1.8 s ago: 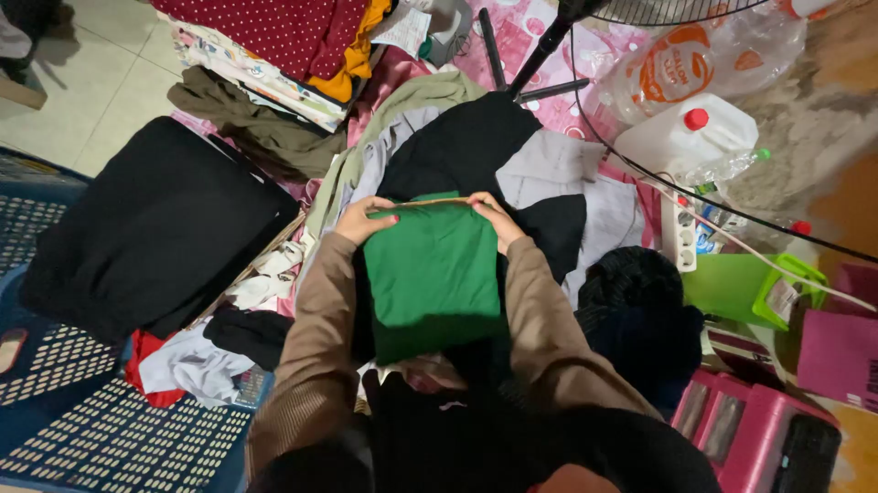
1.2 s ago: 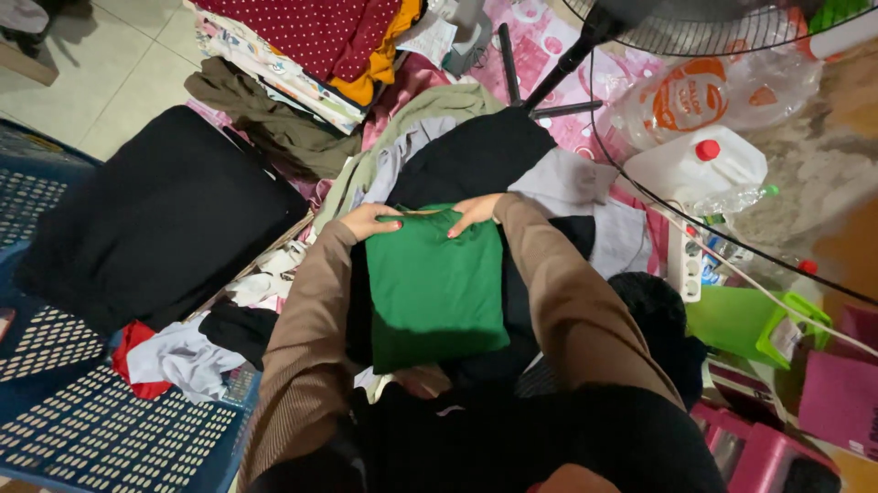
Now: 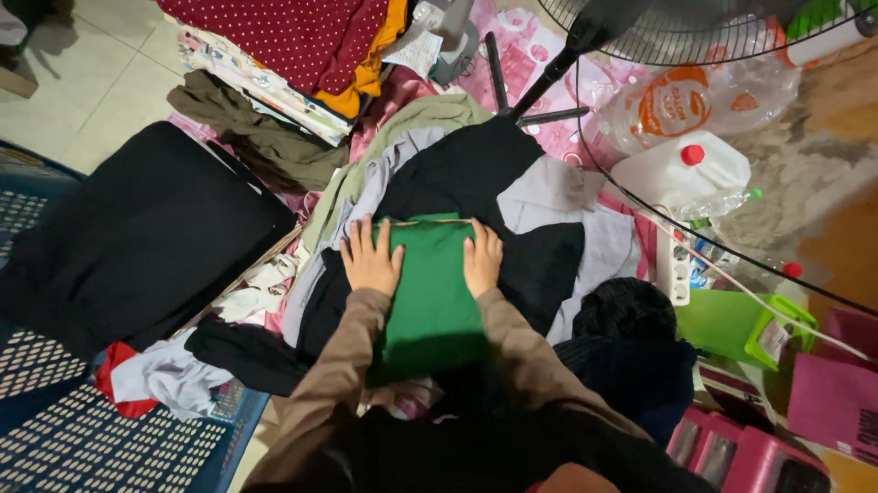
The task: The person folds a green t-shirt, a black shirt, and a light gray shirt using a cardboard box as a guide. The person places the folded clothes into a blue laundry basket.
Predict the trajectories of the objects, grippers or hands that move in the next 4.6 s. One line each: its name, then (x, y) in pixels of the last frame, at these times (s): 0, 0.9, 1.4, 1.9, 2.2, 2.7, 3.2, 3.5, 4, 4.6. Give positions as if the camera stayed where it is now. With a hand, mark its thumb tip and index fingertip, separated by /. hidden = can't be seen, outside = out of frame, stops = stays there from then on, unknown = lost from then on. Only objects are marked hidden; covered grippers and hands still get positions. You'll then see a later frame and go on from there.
green t-shirt: (432, 294) (421, 283) (423, 295) (445, 254) (438, 269) (439, 259) (437, 264) (433, 259) stops
printed cardboard sheet: (428, 222) (423, 215) (415, 224) (376, 324) (377, 333) (379, 345) (379, 345) (370, 341) (359, 342) (361, 342)
left hand: (401, 247)/(385, 220) (373, 233)/(371, 229) (367, 233)/(358, 229) (370, 301)/(377, 290) (369, 318)/(369, 302) (442, 354)/(437, 325) (432, 339)/(428, 317) (433, 347)/(422, 329) (430, 338)/(419, 322) (426, 339)/(417, 329)
right hand: (466, 239)/(473, 218) (463, 232)/(459, 231) (460, 235)/(456, 233) (499, 309)/(502, 311) (462, 354)/(458, 328) (459, 334)/(439, 312) (451, 352)/(447, 322) (480, 301)/(486, 294) (480, 301)/(475, 295) (475, 291)/(466, 284)

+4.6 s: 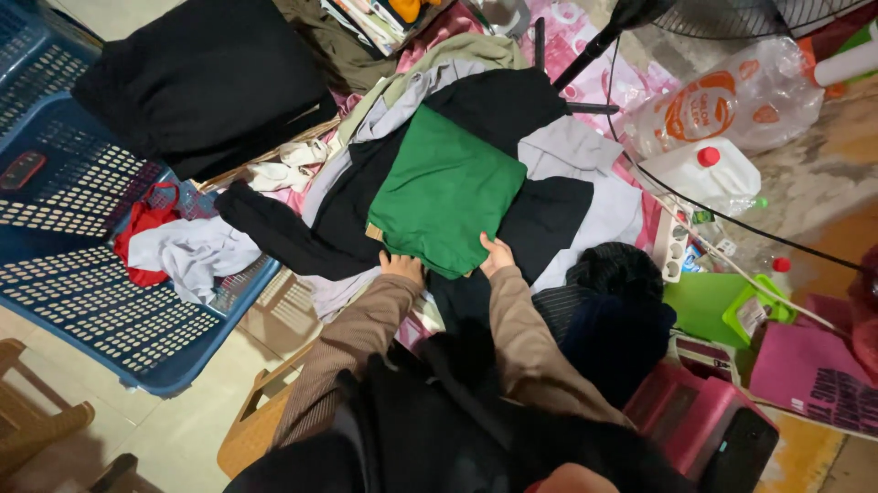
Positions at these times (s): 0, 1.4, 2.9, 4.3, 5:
green t-shirt: (446, 190) (450, 177) (389, 213) (377, 193) (206, 51)
printed cardboard sheet: (375, 233) hidden hidden (270, 180) hidden
left hand: (426, 266)/(419, 257) (394, 203)/(374, 192) (335, 232)/(340, 220) (333, 230)/(320, 213) (140, 91)/(131, 81)
right hand: (483, 231)/(476, 226) (433, 241)/(426, 216) (396, 224)/(393, 195) (427, 158)/(414, 136) outside

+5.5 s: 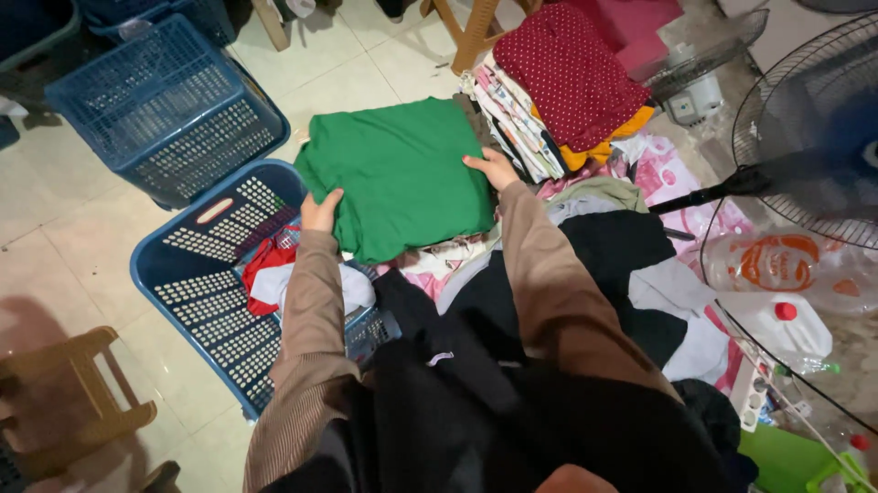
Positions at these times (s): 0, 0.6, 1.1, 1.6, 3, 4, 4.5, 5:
green t-shirt: (395, 175) (412, 174) (413, 180) (419, 176) (413, 154) (428, 197) (428, 205) (432, 198)
printed cardboard sheet: hidden (321, 135) (324, 140) (326, 200) (516, 341) hidden hidden hidden
left hand: (339, 186)/(333, 176) (357, 185)/(347, 174) (326, 186)/(336, 180) (310, 195)/(310, 200) (391, 235)/(394, 223) (359, 138)/(351, 135) (359, 135)/(345, 144) (367, 150)/(344, 126)
right hand: (465, 157)/(460, 153) (475, 151)/(472, 144) (492, 144)/(483, 146) (492, 149)/(488, 148) (494, 210)/(487, 195) (467, 115)/(471, 111) (473, 116)/(482, 120) (485, 108)/(496, 86)

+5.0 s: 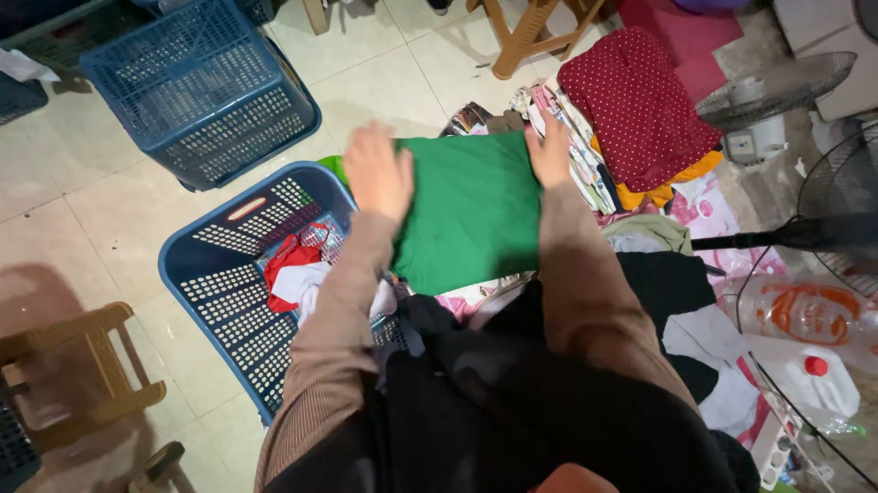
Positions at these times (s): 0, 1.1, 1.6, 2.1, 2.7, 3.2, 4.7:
green t-shirt: (464, 210) (477, 221) (481, 223) (487, 223) (484, 215) (477, 213) (472, 214)
left hand: (409, 154)/(390, 128) (414, 175)/(415, 178) (420, 177)/(423, 170) (381, 204)/(389, 216) (414, 224)/(409, 223) (404, 220)/(390, 205) (411, 143)/(400, 140)
right hand: (528, 128)/(542, 108) (541, 165)/(551, 166) (546, 167)/(552, 162) (560, 168)/(563, 164) (550, 195)/(550, 203) (542, 194)/(561, 172) (521, 135)/(520, 134)

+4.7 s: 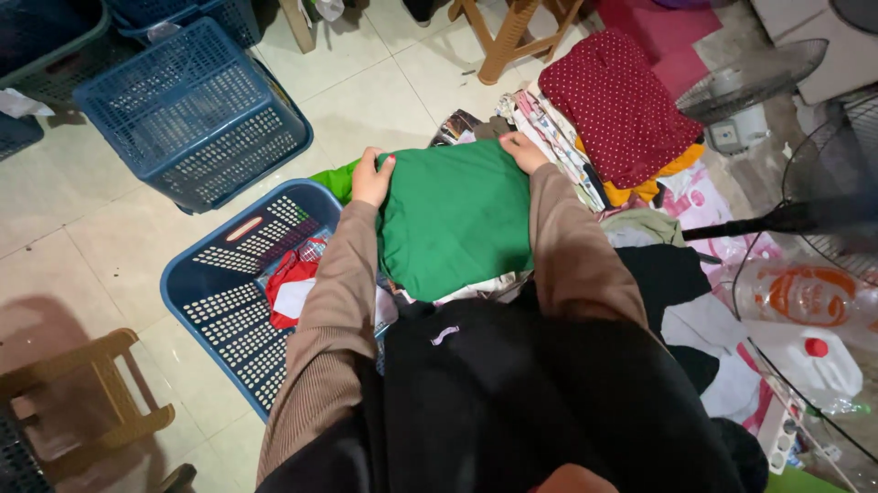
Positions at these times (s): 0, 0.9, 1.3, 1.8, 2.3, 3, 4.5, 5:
green t-shirt: (456, 219) (453, 217) (436, 204) stops
printed cardboard sheet: hidden hidden (555, 380) (555, 380) (547, 404) (523, 399) (547, 319) (548, 318)
left hand: (394, 156)/(384, 154) (385, 159)/(369, 146) (428, 260)/(439, 228) (434, 281)/(441, 258) (433, 285)/(436, 256) (473, 372)/(462, 352) (463, 283)/(456, 264) (463, 286)/(455, 257)
right hand: (500, 141)/(500, 140) (502, 141)/(517, 118) (513, 242)/(505, 212) (535, 325)/(541, 306) (556, 399)/(579, 383) (551, 428)/(556, 431) (540, 368)/(559, 362) (538, 371)/(564, 364)

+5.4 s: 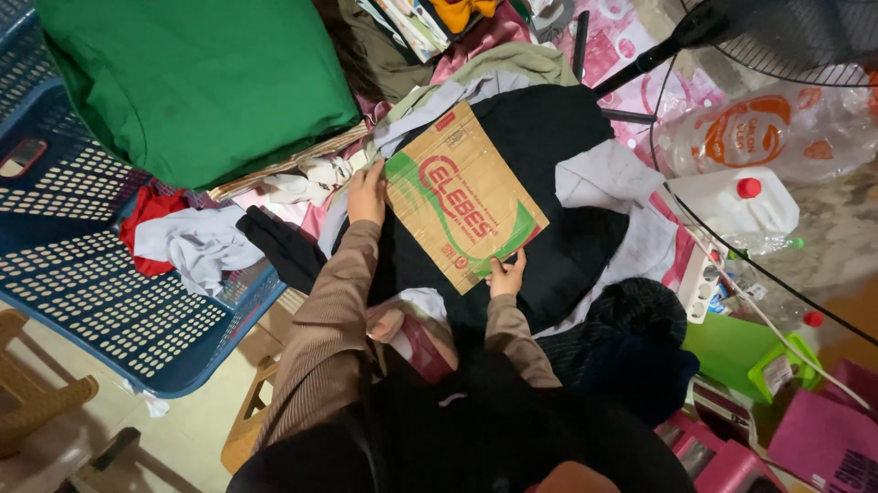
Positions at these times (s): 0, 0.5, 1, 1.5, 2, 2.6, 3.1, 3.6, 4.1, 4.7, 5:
printed cardboard sheet: (464, 197) (497, 210) stops
black long-sleeved shirt: (528, 167) (528, 167) (517, 150) (487, 167) (490, 171) (475, 165) (472, 174) (458, 186) (452, 176) (458, 175) (462, 167)
left hand: (384, 181)/(382, 158) (367, 196)/(345, 174) (275, 275)/(279, 262) (503, 226)/(511, 190) (433, 212)/(429, 166) (414, 177)/(417, 155) (420, 191)/(420, 162) (419, 200)/(418, 163) (419, 193)/(417, 157) (421, 187)/(419, 149) (424, 182)/(422, 144)
right hand: (493, 257)/(521, 243) (506, 253)/(546, 246) (416, 194)/(413, 158) (422, 195)/(417, 160) (430, 192)/(423, 152) (444, 209)/(445, 203) (414, 277)/(406, 254) (522, 305)/(524, 301) (505, 295)/(518, 300) (525, 308)/(539, 310) (506, 326)/(520, 327)

